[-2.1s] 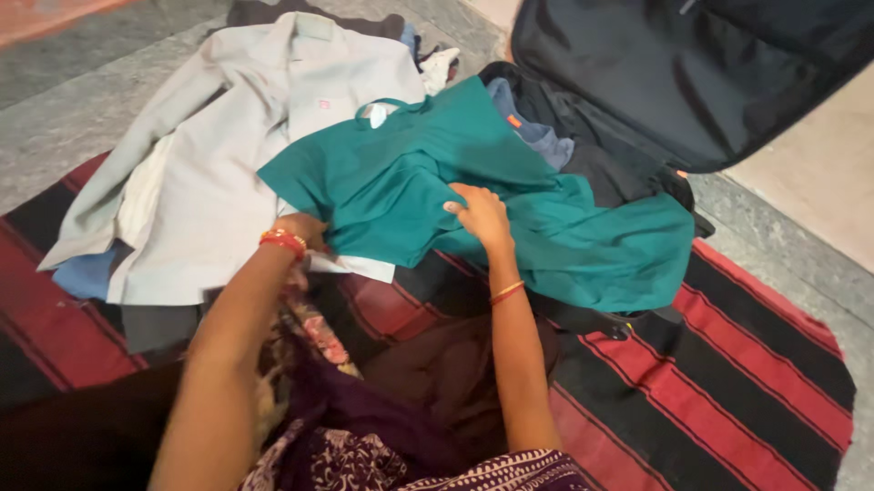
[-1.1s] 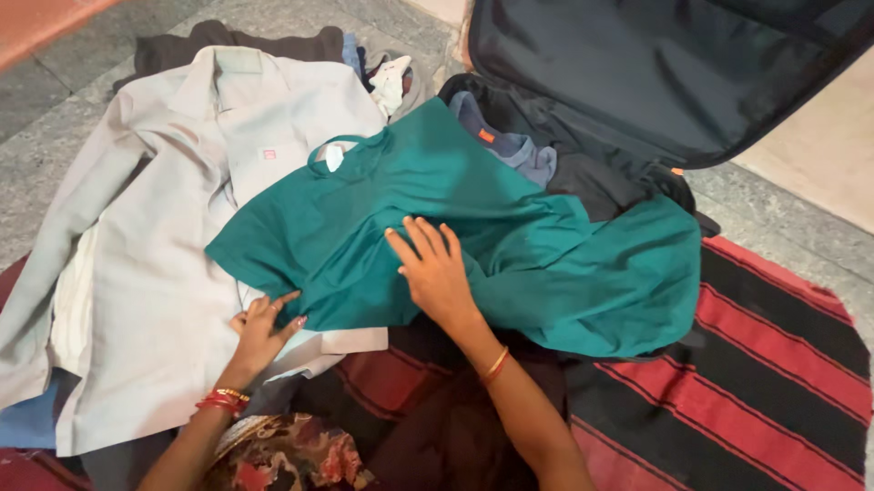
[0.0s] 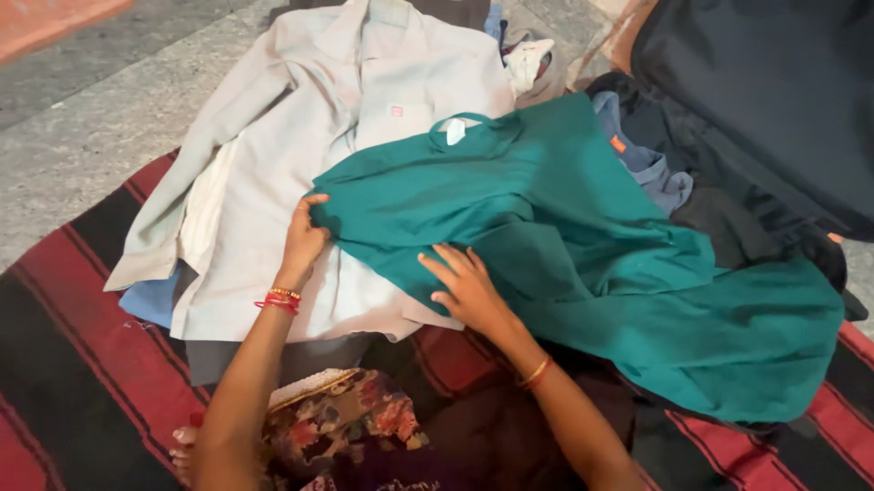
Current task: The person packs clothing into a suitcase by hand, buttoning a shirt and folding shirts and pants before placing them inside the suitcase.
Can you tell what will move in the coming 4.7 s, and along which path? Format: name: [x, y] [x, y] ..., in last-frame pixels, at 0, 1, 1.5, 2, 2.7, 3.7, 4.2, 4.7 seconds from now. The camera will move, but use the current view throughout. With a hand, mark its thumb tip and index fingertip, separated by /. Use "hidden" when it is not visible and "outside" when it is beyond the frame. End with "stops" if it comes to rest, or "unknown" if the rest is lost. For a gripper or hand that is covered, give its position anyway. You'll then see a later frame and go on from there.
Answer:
teal green garment: [567, 243] [572, 258] [570, 262] [563, 267] [561, 265] [573, 254] [565, 230] [596, 250]
left hand: [327, 233]/[325, 199] [323, 304]/[297, 309] [314, 398]/[305, 390] [288, 420]/[291, 402] [226, 392]/[239, 378] [410, 188]/[390, 146] [354, 205]/[348, 192] [371, 288]/[399, 246]
right hand: [431, 296]/[421, 256] [493, 164]/[495, 166] [485, 165]/[493, 166] [476, 168]/[482, 174] [477, 167]/[482, 173] [522, 143]/[543, 110] [543, 114]/[555, 97] [571, 106]/[575, 101]

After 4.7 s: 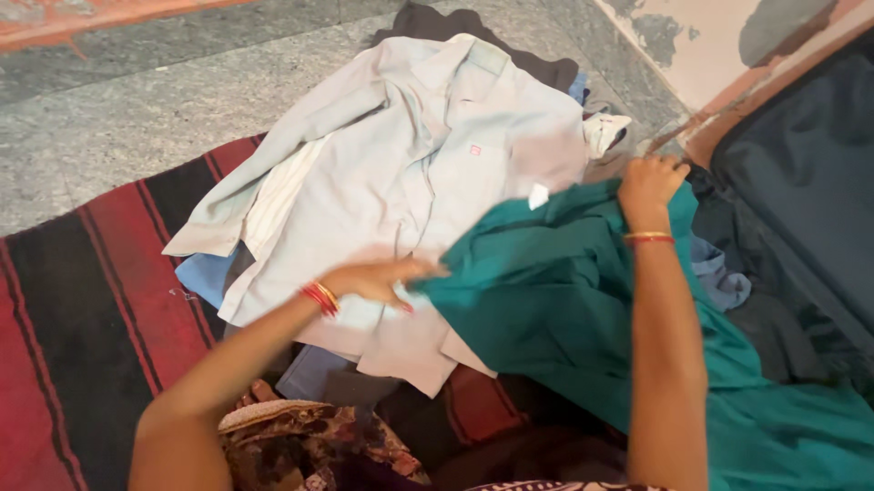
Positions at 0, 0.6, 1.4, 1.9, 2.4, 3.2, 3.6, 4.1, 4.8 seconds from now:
teal green garment: [649, 321] [633, 324] [623, 292] stops
left hand: [409, 314]/[444, 277] [469, 273]/[486, 252] [478, 272]/[494, 261] [434, 228]/[427, 200] [437, 231]/[430, 200] [437, 236]/[442, 206] [444, 241]/[453, 211] [444, 246]/[456, 221] [441, 237]/[444, 208]
right hand: [635, 171]/[640, 167] [556, 146]/[567, 119] [505, 113]/[495, 90] [436, 117]/[435, 104] [431, 133]/[427, 114] [491, 83]/[505, 56] [496, 123]/[497, 102] [509, 152]/[518, 127] [471, 110]/[482, 81]

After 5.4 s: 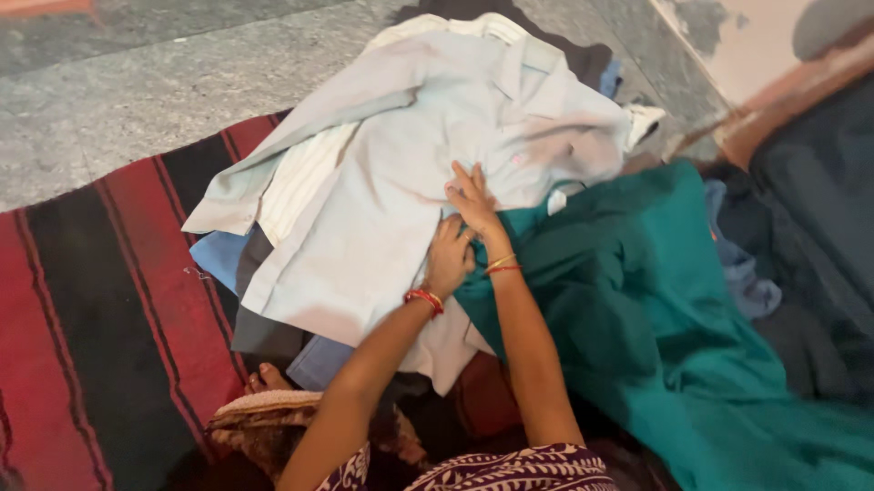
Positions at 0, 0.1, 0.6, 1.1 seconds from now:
light grey button-up shirt: [417, 170] [424, 179] [428, 192] [422, 198]
left hand: [467, 250]/[476, 229] [468, 253]/[476, 233] [449, 281]/[467, 256] [321, 243]/[301, 223]
right hand: [451, 184]/[458, 162] [455, 203]/[456, 182] [459, 365]/[458, 326] [442, 390]/[432, 356]

